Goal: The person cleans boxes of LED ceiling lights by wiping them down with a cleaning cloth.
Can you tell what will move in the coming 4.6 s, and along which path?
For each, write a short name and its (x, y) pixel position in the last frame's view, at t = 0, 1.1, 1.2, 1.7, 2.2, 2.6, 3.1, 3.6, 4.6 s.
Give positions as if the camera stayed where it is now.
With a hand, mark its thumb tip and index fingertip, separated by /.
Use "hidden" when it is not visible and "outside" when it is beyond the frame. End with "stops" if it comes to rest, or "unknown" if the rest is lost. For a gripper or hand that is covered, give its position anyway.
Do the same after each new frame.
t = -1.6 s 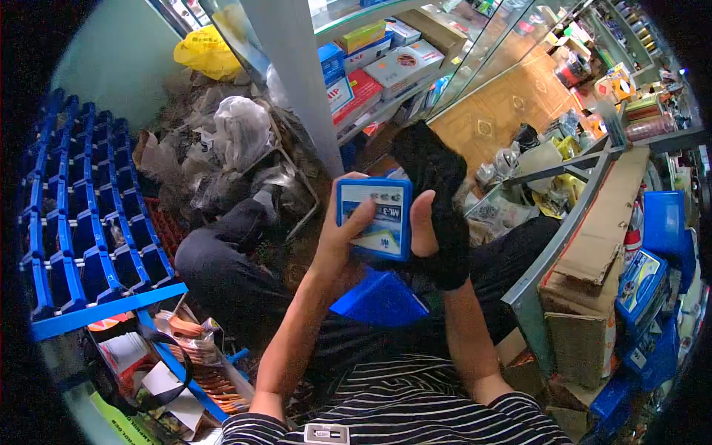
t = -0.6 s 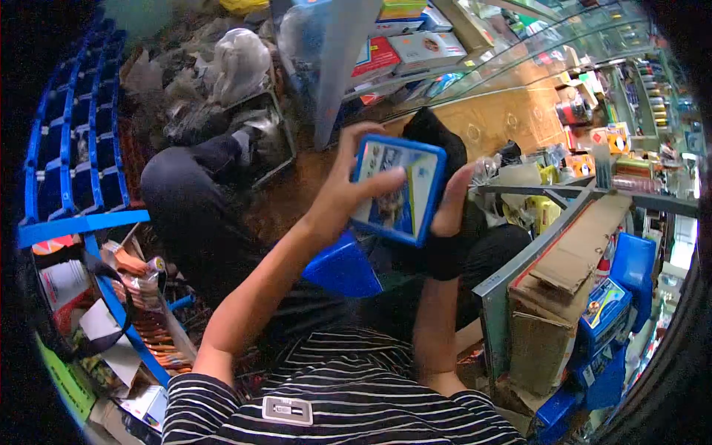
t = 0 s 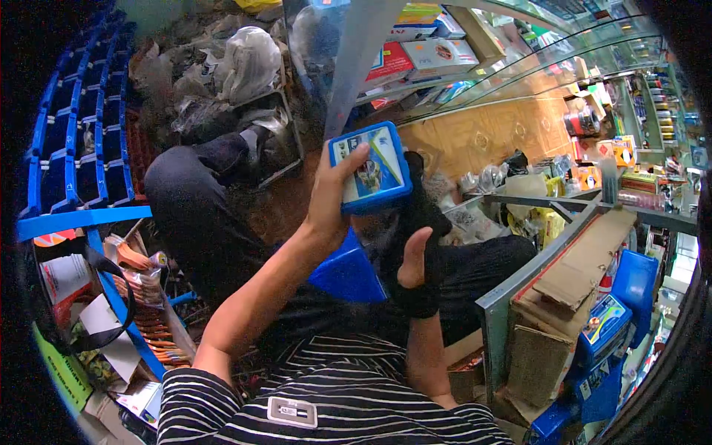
black cleaning cloth: (421, 228) (428, 210) (410, 216) (428, 193) (438, 168) (445, 194) (422, 250) (418, 195) (427, 187)
blue light box with white label: (368, 168) (369, 179) (359, 161) (374, 211) (380, 218) (336, 227) (339, 151) (453, 168) (420, 163)
left hand: (367, 148)/(364, 145) (392, 181)/(384, 141) (378, 184)/(379, 143) (396, 193)/(391, 166) (406, 204)/(410, 176) (356, 193)/(365, 184) (321, 131)/(338, 125) (376, 136)/(359, 105) (378, 153)/(366, 127)
right hand: (401, 234)/(417, 209) (418, 212)/(412, 182) (400, 235)/(399, 195) (410, 199)/(410, 171) (406, 167)/(398, 152) (412, 172)/(422, 127) (395, 229)/(413, 195) (447, 166)/(450, 168) (415, 169)/(443, 168)

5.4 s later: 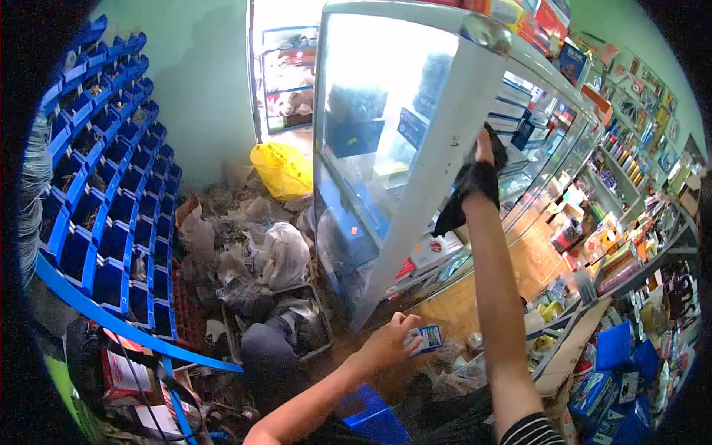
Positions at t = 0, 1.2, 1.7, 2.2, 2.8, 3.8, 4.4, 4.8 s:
black cleaning cloth: (475, 185) (392, 132) (396, 140) (457, 197) (437, 396) (447, 388) (479, 347) (473, 345)
translucent white light box: (356, 103) (369, 98) (371, 109) (456, 143) (422, 328) (380, 365) (391, 366) (399, 360)
left hand: (424, 340)/(423, 322) (403, 349)/(404, 334) (403, 353)/(409, 331) (403, 317)/(400, 313) (416, 336)/(429, 325) (385, 362)/(391, 335) (392, 354)/(409, 339) (398, 347)/(416, 342)
right hand: (477, 125)/(468, 121) (414, 126)/(415, 128) (429, 132)/(432, 134) (450, 158)/(447, 155) (426, 362)/(421, 354) (419, 386)/(438, 343) (459, 347)/(471, 310) (455, 334)/(468, 295)

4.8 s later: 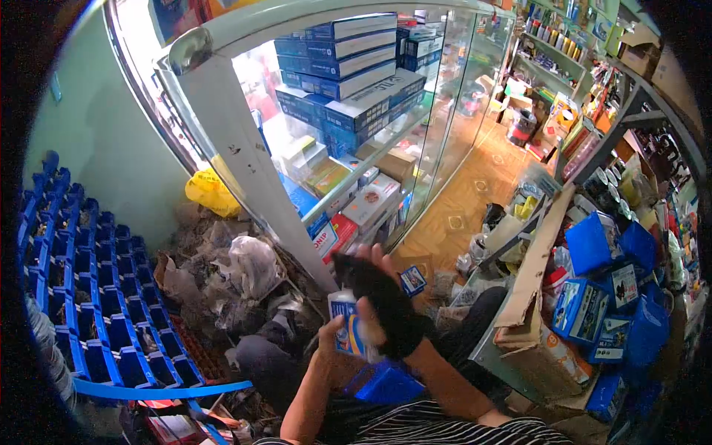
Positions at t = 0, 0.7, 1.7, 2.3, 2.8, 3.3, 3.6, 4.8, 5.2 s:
black cleaning cloth: (384, 303) (400, 321) (417, 305) (407, 309) (395, 307) (399, 313) (409, 271) (384, 280) (386, 271)
translucent white light box: (354, 326) (349, 313) (358, 310) (357, 293) (354, 301) (353, 299) (369, 310) (373, 323) (390, 333)
left hand: (334, 318)/(358, 305) (330, 305)/(340, 276) (313, 302)/(350, 278) (333, 295)/(330, 276) (341, 309)/(363, 301) (338, 307)/(362, 295) (350, 315)/(366, 293) (380, 347)/(358, 297) (390, 357)/(380, 306)
right hand: (359, 297)/(361, 255) (376, 305)/(379, 281) (393, 298)/(395, 281) (391, 288)/(389, 273) (375, 291)/(373, 263) (378, 300)/(384, 270) (402, 258)/(392, 260) (368, 278)/(372, 267) (376, 250)/(375, 242)

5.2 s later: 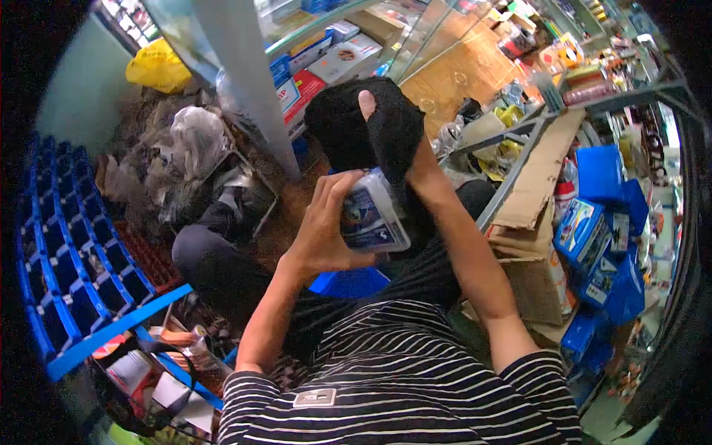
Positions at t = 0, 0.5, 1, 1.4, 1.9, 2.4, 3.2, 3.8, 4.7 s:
black cleaning cloth: (373, 128) (413, 169) (400, 196) (389, 155) (388, 180) (402, 187) (369, 184) (350, 198) (342, 247)
translucent white light box: (373, 212) (378, 212) (346, 168) (336, 197) (338, 196) (333, 191) (317, 189) (296, 202) (298, 200)
left hand: (369, 246)/(364, 173) (374, 249)/(369, 172) (346, 195)/(292, 134) (331, 215)/(307, 147) (328, 223)/(325, 152) (326, 198)/(316, 145) (305, 209)/(333, 183) (278, 227)/(308, 192) (272, 233)/(293, 208)
right hand: (365, 97)/(361, 90) (391, 130)/(387, 148) (404, 156)/(385, 167) (385, 107)/(356, 127) (389, 130)/(354, 138) (389, 157)/(393, 153) (320, 202)/(320, 182) (320, 229)/(308, 204) (317, 240)/(319, 229)

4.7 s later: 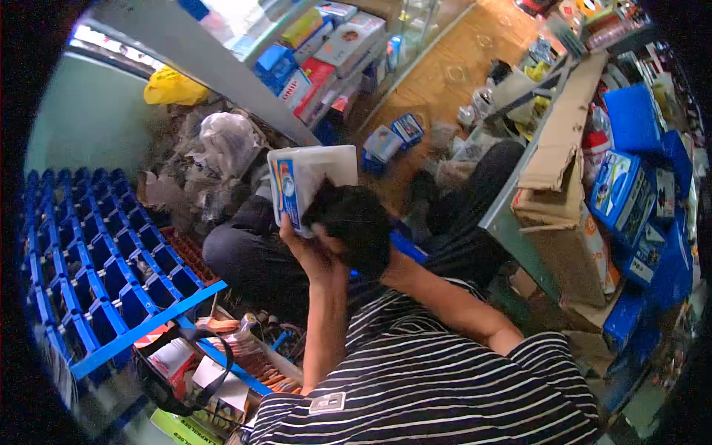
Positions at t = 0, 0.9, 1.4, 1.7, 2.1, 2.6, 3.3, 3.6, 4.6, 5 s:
black cleaning cloth: (352, 225) (417, 166) (452, 116) (435, 107) (432, 111) outside outside (313, 2) (426, 145) (349, 174)
translucent white light box: (311, 184) (404, 105) (449, 105) (429, 101) (410, 107) stops
blue light box with yellow sticker: (184, 11) (184, 11) (184, 11) (184, 11) (184, 11) (184, 11) (181, 14) outside (324, 142) (315, 158)
left hand: (280, 218)/(304, 191) (295, 192)/(297, 186) (283, 175)/(280, 166) (293, 167)/(286, 165) (292, 179)/(285, 166) (322, 157)/(318, 139) (337, 145)/(328, 139) (320, 127)/(326, 115) (276, 157)/(320, 132) (281, 158)/(319, 142)
right hand: (324, 220)/(328, 209) (421, 111)/(416, 106) (442, 97)/(464, 104) (418, 100)/(437, 95) (435, 91)/(439, 102) outside outside outside (406, 113)/(401, 81) (316, 173)/(308, 128)

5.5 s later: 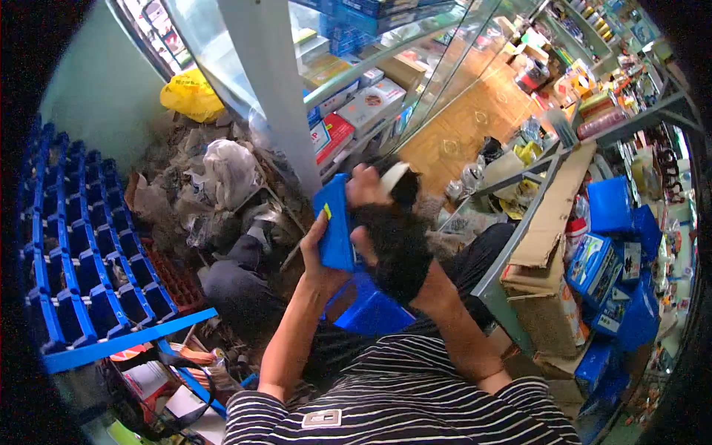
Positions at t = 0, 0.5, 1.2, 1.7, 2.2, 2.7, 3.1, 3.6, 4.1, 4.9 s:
black cleaning cloth: (394, 239) (382, 256) (412, 250) (395, 262) (410, 233) (431, 241) (444, 231) (411, 250) (423, 221) (417, 229)
blue light box with yellow sticker: (337, 222) (330, 218) (358, 210) (347, 214) (349, 217) (375, 209) (375, 218) (338, 226) (365, 214) (360, 210)
left hand: (317, 210)/(351, 197) (298, 215)/(337, 198) (316, 199)/(365, 191) (311, 211)/(345, 200) (330, 209)/(364, 199) (336, 207)/(352, 195) (365, 242)/(346, 189) (339, 226)/(336, 191) (332, 222)/(344, 182) (365, 227)/(336, 188)
right hand: (357, 286)/(348, 239) (366, 275)/(356, 236) (390, 256)/(395, 199) (371, 266)/(362, 228) (388, 220)/(384, 174) (397, 231)/(422, 182) (416, 206)/(419, 160) (379, 257)/(379, 199) (410, 198)/(410, 173) (384, 217)/(391, 176)

